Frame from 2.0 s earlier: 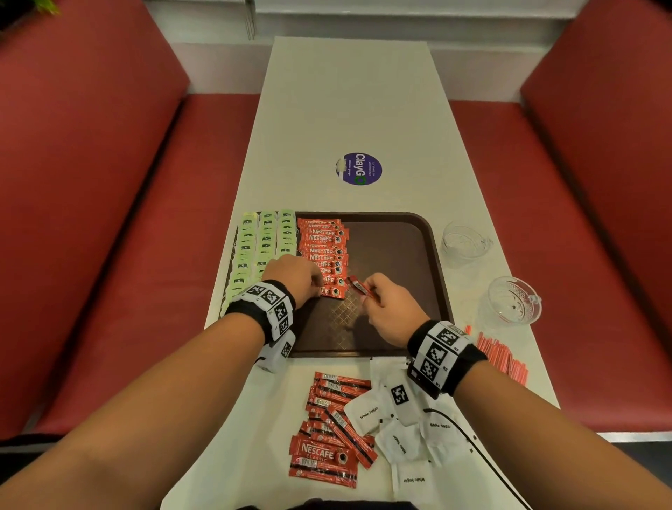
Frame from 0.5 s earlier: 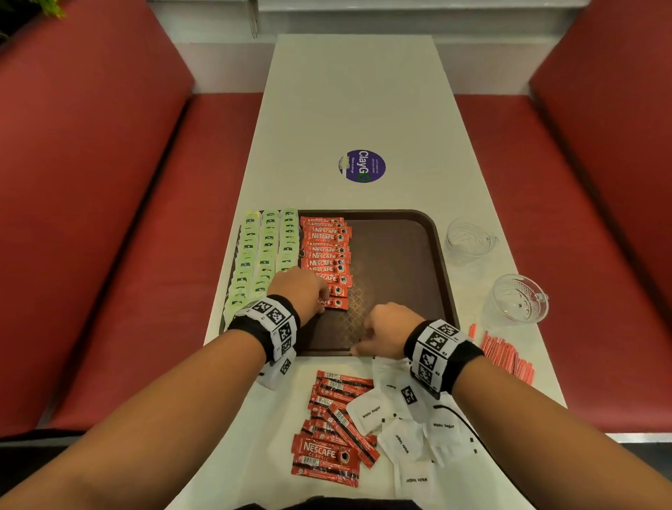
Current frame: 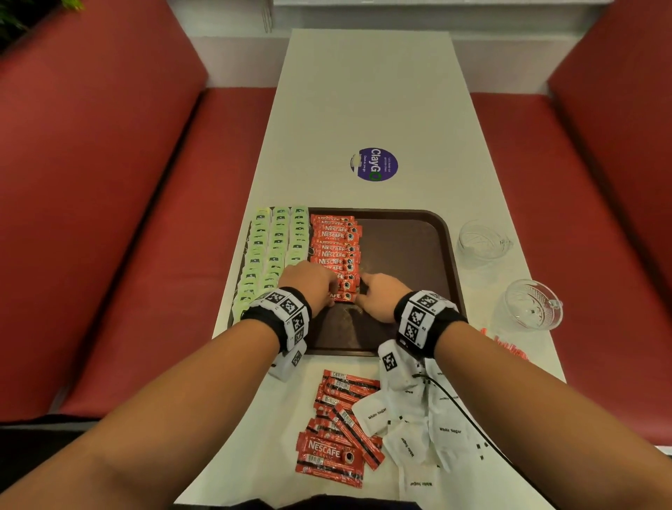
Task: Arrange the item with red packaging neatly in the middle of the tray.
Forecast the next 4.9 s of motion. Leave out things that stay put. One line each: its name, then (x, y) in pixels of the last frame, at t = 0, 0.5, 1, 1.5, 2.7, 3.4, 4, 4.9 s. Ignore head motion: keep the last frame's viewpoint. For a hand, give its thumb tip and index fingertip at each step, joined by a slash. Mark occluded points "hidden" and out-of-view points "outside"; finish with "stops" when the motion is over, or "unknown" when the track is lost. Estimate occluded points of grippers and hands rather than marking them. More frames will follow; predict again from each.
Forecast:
red Nescafe sachet: (344, 298) (332, 291) stops
red Nescafe sachet: (348, 387) (348, 387) (338, 382) (333, 377) (318, 341) (341, 312) (338, 308) (332, 302)
red Nescafe sachet: (351, 379) (351, 379) (345, 374) (343, 358) (347, 330) (386, 307) (369, 311) (340, 315)
left hand: (333, 299)/(332, 291) (340, 348)/(337, 338) (332, 391)/(335, 375) (329, 371)/(322, 359) (303, 343)/(306, 336) (329, 311)/(323, 304) (363, 290)/(356, 296) (330, 315)/(326, 309)
right hand: (350, 295)/(353, 288) (358, 341)/(360, 328) (349, 390)/(350, 370) (352, 365)/(350, 361) (328, 333)/(337, 342) (386, 306)/(387, 326) (377, 312)/(366, 308) (348, 371)/(350, 358)

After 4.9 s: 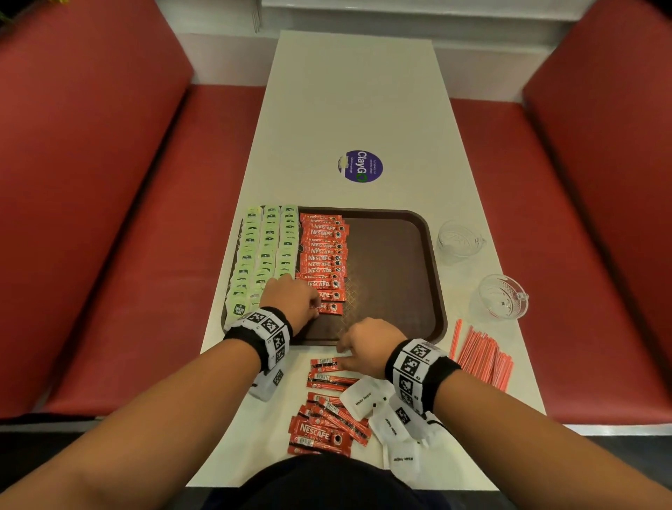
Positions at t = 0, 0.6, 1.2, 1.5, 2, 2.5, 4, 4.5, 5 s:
red Nescafe sachet: (329, 364) (327, 366) (352, 344) (339, 344) (346, 331) (356, 308) (329, 320) (330, 314) (324, 306)
red Nescafe sachet: (331, 381) (331, 381) (334, 383) (327, 361) (322, 350) (322, 321) (322, 302) stops
red Nescafe sachet: (346, 421) (346, 421) (346, 421) (346, 421) (346, 421) (346, 421) (346, 421) (346, 421) (334, 409)
left hand: (319, 308)/(316, 303) (330, 330)/(321, 329) (323, 392)/(321, 376) (315, 371)/(312, 368) (323, 353)/(317, 337) (314, 314)/(308, 309) (319, 314)/(317, 305) (327, 315)/(323, 306) (310, 460)/(307, 420)
right hand: (336, 359)/(338, 348) (338, 362)/(340, 358) (357, 351)/(358, 352) (344, 353)/(343, 353) (343, 343)/(338, 351) (364, 323)/(366, 316) (366, 339)/(364, 342) (359, 343)/(365, 338) (333, 453)/(342, 404)

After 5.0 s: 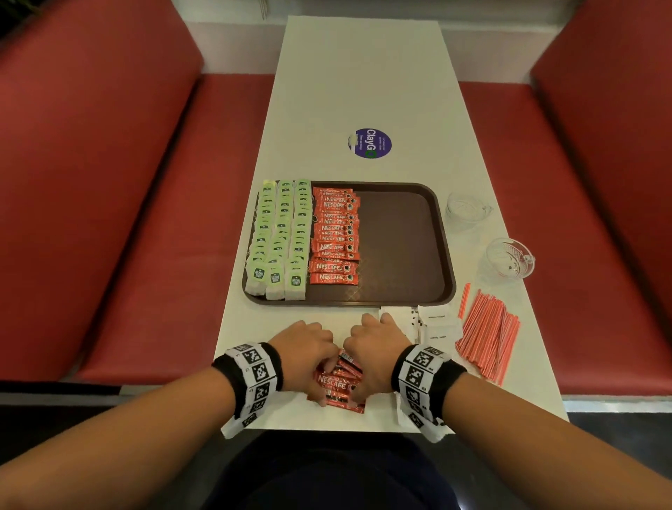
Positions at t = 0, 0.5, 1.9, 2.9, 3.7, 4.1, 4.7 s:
red Nescafe sachet: (336, 383) (327, 351) (344, 283) (339, 277) (339, 277) (339, 277) hidden
red Nescafe sachet: (350, 362) (338, 331) (369, 271) (341, 290) (338, 286) (338, 286) hidden
red Nescafe sachet: hidden hidden (345, 328) (345, 328) (345, 328) (342, 337) (337, 309)
red Nescafe sachet: hidden hidden (350, 314) (350, 314) (348, 318) (343, 305) (351, 294)
left hand: (328, 404)/(325, 370) (320, 366)/(315, 345) (334, 283)/(329, 278) (330, 286)/(325, 281) (339, 317)/(337, 308) (336, 332)/(335, 322) (326, 307)/(325, 307)
right hand: (349, 399)/(357, 358) (346, 351)/(345, 329) (372, 273)/(379, 289) (359, 306)/(363, 301) (355, 324)/(362, 322) (355, 320)/(351, 317) (353, 303)/(351, 301)

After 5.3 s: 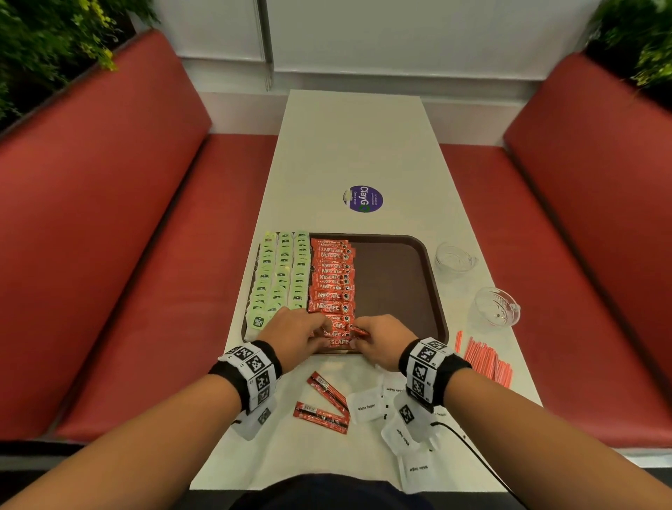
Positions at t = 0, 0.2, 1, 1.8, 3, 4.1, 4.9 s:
red Nescafe sachet: (358, 330) (366, 319) (364, 332) (336, 332) hidden hidden hidden
red Nescafe sachet: (321, 417) (321, 417) (321, 417) (321, 417) (305, 379) (337, 332) hidden
red Nescafe sachet: (329, 392) (329, 392) (329, 392) (329, 392) (320, 354) (367, 327) (344, 317)
left hand: (332, 336)/(330, 328) (325, 335)/(322, 334) (347, 312)/(333, 322) (326, 332)/(318, 328) (285, 383)/(281, 381) (330, 336)/(325, 332) (331, 321)/(333, 319)
right hand: (350, 340)/(348, 335) (365, 325)/(367, 322) (367, 332)/(360, 330) (342, 372)/(346, 361) (333, 363)/(328, 359) (372, 332)/(373, 332) (357, 321)/(351, 321)

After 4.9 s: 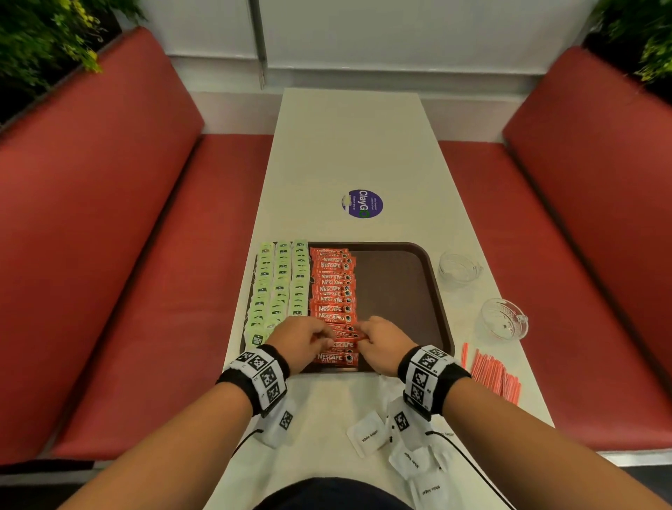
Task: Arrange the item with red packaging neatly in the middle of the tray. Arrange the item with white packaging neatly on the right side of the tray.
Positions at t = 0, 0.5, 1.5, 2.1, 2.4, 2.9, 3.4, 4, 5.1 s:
red Nescafe sachet: (346, 334) (337, 345) hidden hidden hidden hidden hidden hidden hidden
white sugar packet: (369, 435) (369, 435) (375, 425) (377, 417) (389, 374) (409, 326) (372, 254) (374, 257) (369, 252)
white sugar packet: (430, 490) (430, 490) (448, 499) (438, 479) (432, 382) (425, 322) (420, 294) (412, 291) (371, 262)
left hand: (333, 339)/(335, 336) (325, 351)/(322, 342) (380, 449)/(367, 411) (377, 430)/(370, 411) (386, 377)/(383, 374) (402, 322)/(401, 314) (369, 254)/(362, 244) (372, 260)/(370, 254) (367, 258)/(363, 252)
right hand: (360, 338)/(354, 338) (356, 354)/(357, 343) (444, 489)/(439, 463) (449, 486)/(446, 472) (437, 405)/(418, 380) (414, 328)/(413, 325) (418, 288)/(417, 290) (412, 282)/(410, 277) (410, 351)/(407, 345)

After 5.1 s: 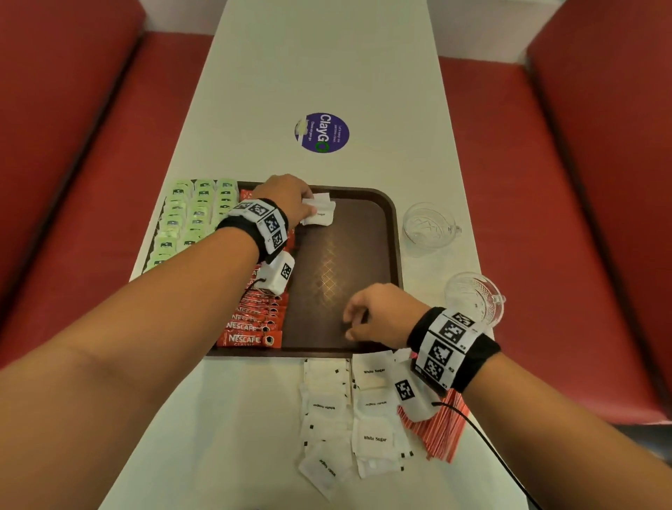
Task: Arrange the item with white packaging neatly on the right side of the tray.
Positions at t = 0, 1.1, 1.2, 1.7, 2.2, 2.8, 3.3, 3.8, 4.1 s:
white sugar packet: (326, 374) (326, 374) (330, 380) (334, 379) (340, 344) (338, 316) (316, 220) (322, 221) (326, 227)
white sugar packet: (373, 369) (368, 365) (369, 366) (379, 363) (377, 343) (376, 311) (379, 300) (372, 294) (370, 282)
left hand: (314, 208)/(310, 199) (341, 383)/(332, 356) (341, 412)/(335, 370) (338, 397)/(329, 386) (340, 364)/(335, 356) (333, 326)/(333, 323) (309, 210)/(306, 206) (319, 218)/(320, 212) (338, 214)/(334, 212)
right hand: (345, 335)/(346, 325) (361, 376)/(357, 345) (364, 375)/(359, 349) (383, 368)/(390, 372) (349, 347)/(352, 348) (353, 319)/(353, 320) (374, 299)/(380, 303) (372, 299)/(369, 294) (371, 283)/(369, 281)

